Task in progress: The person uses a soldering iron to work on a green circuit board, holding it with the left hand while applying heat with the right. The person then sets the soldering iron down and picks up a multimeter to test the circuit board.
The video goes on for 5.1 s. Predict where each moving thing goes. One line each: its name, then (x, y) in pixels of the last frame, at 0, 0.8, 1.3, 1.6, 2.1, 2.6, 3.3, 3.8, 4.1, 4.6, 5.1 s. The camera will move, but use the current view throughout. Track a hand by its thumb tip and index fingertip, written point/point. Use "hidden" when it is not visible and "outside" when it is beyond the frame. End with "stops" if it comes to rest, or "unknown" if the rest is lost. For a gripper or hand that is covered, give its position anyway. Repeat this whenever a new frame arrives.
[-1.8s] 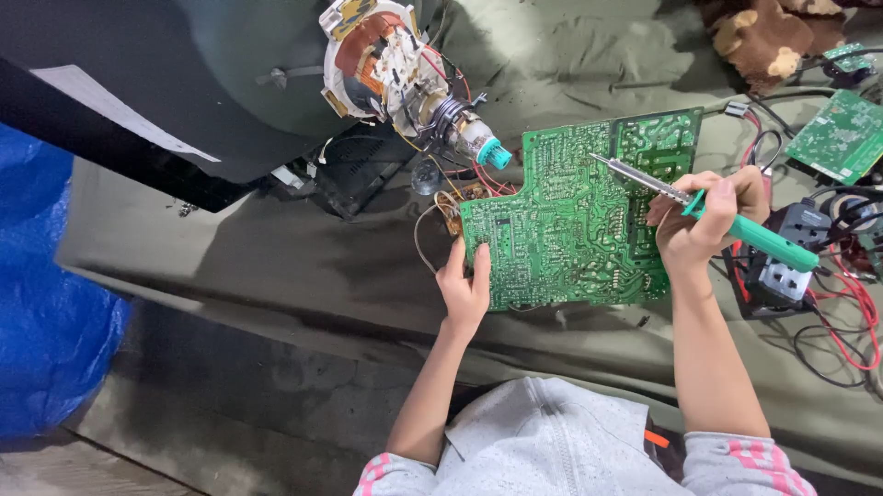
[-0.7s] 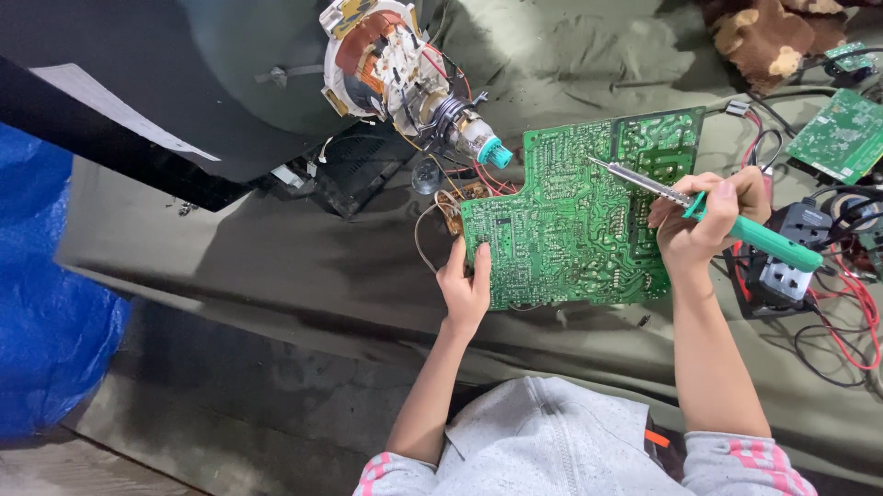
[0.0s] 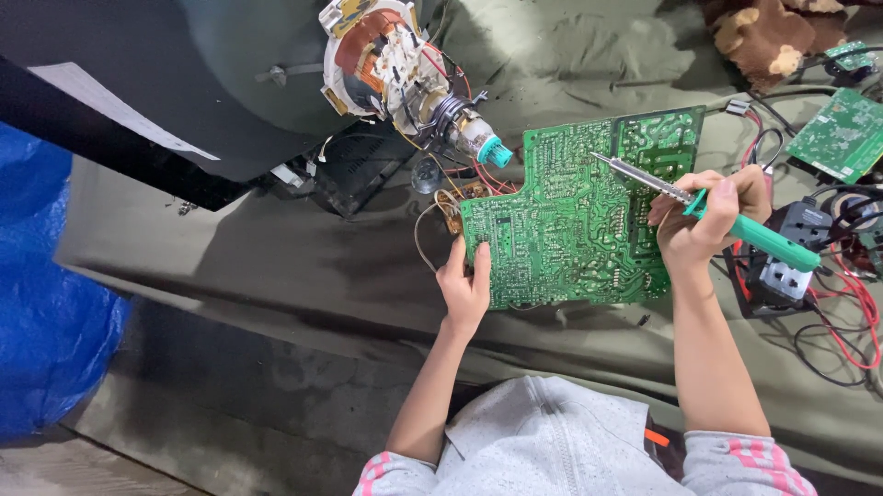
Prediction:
green-handled soldering iron: (704, 207) (703, 206) (704, 206) (706, 208) (702, 205) (703, 207) (702, 208) (718, 225) (719, 226) (719, 218) (717, 217)
right hand: (720, 181)/(714, 201) (718, 181)/(712, 201) (719, 180)/(713, 200) (723, 184)/(714, 203) (715, 180)/(708, 202) (718, 180)/(706, 203) (713, 178)/(702, 208) (735, 196)/(703, 210) (752, 198)/(704, 210) (747, 190)/(709, 209) (742, 190)/(708, 209)

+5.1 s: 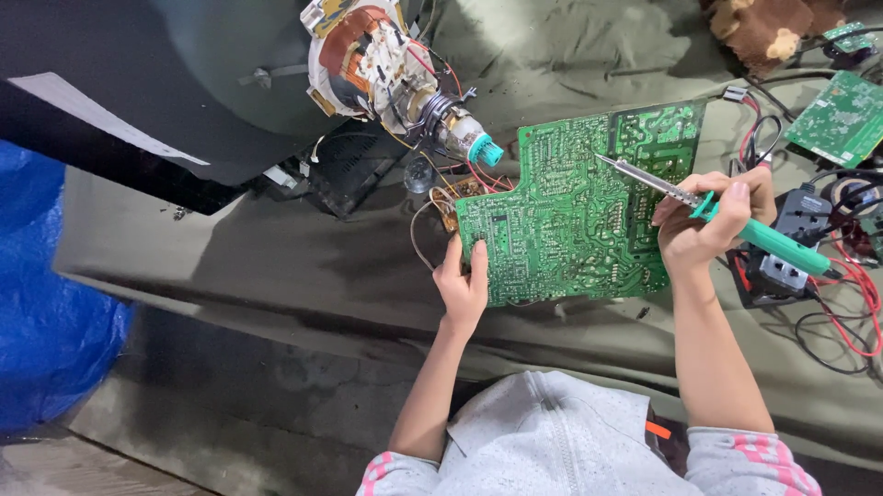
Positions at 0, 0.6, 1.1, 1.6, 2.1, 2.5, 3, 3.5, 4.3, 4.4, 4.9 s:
left hand: (479, 249)/(473, 234) (479, 248)/(474, 239) (479, 248)/(475, 237) (480, 248)/(475, 237) (479, 248)/(474, 239) (479, 248)/(473, 238) (479, 248)/(475, 242) (479, 248)/(478, 251) (479, 248)/(476, 245) (479, 247)/(477, 255) (479, 247)/(475, 241)
right hand: (738, 182)/(704, 201) (736, 183)/(705, 199) (735, 181)/(711, 203) (733, 184)/(708, 202) (734, 184)/(712, 202) (733, 183)/(701, 201) (729, 182)/(707, 202) (727, 181)/(701, 201) (724, 183)/(698, 202) (723, 179)/(699, 201) (716, 181)/(692, 199)

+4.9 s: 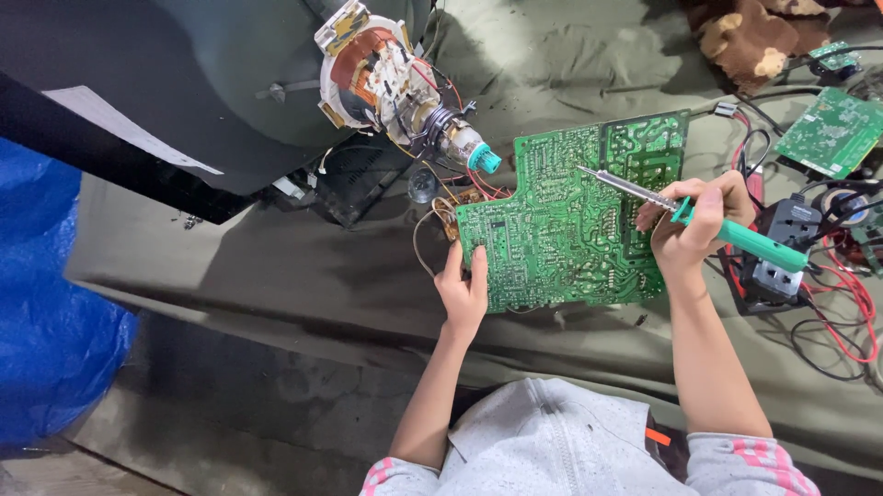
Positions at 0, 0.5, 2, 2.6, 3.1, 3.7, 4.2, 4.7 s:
green-handled soldering iron: (691, 214) (688, 212) (700, 230) (694, 210) (694, 213) (690, 204) stops
left hand: (480, 253)/(476, 248) (479, 253)/(474, 242) (481, 254)/(473, 248) (477, 249)/(464, 227) stops
right hand: (703, 187)/(682, 205) (702, 184)/(683, 205) (721, 199)/(685, 220) (726, 184)/(681, 194) (717, 183)/(686, 207) (713, 178)/(688, 195) stops

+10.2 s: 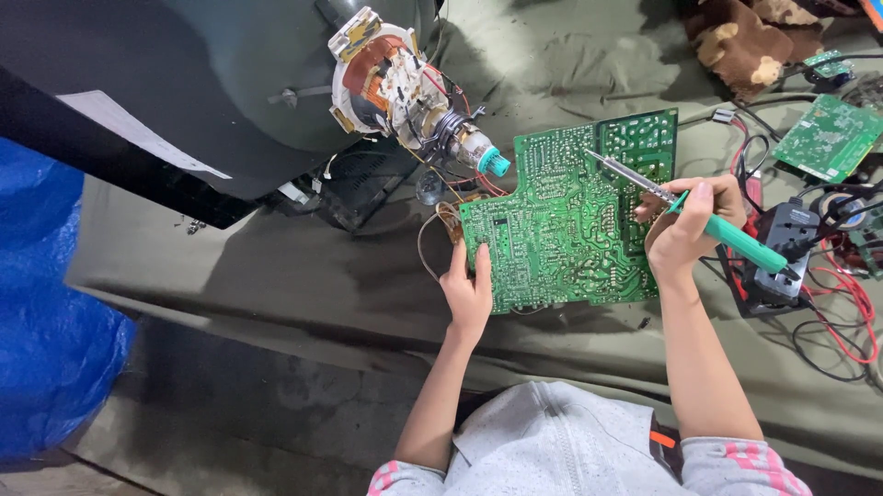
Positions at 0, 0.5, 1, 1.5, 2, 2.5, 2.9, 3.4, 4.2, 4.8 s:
green-handled soldering iron: (686, 205) (685, 206) (688, 206) (689, 209) (693, 215) (704, 219) (701, 219) (678, 217) (765, 225) (712, 253)
right hand: (702, 182)/(680, 196) (701, 181)/(680, 195) (703, 182)/(679, 194) (704, 186)/(682, 199) (709, 188)/(677, 201) (731, 193)/(693, 197) (729, 195)/(685, 202) (699, 193)/(668, 201) (780, 217)/(755, 210) (746, 241)/(694, 241)

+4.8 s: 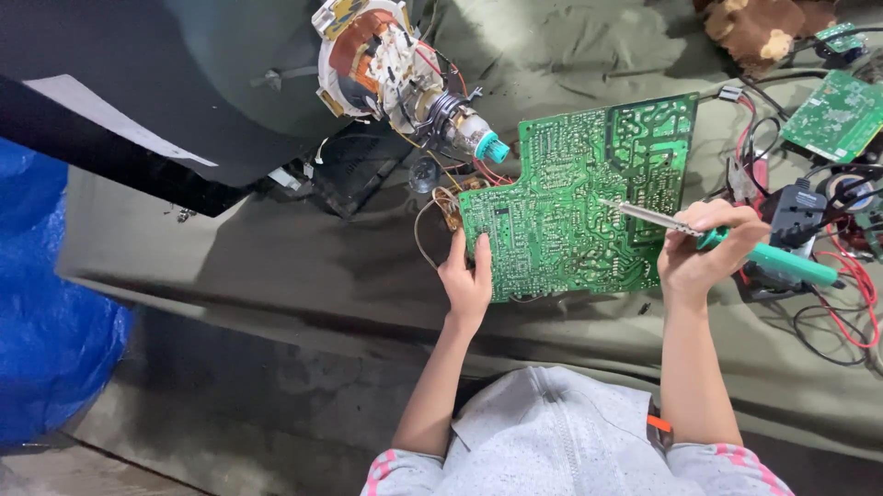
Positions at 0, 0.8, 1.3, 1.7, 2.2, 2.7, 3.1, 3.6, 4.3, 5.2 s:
green-handled soldering iron: (719, 240) (715, 223) (706, 209) (709, 209) (705, 210) stops
right hand: (756, 228)/(700, 228) (720, 192)/(714, 209) (702, 173)/(702, 199) (719, 179)/(715, 198) (715, 178)/(711, 199) (711, 179)/(710, 201) (710, 177)/(709, 200) (708, 176)/(707, 198) stops

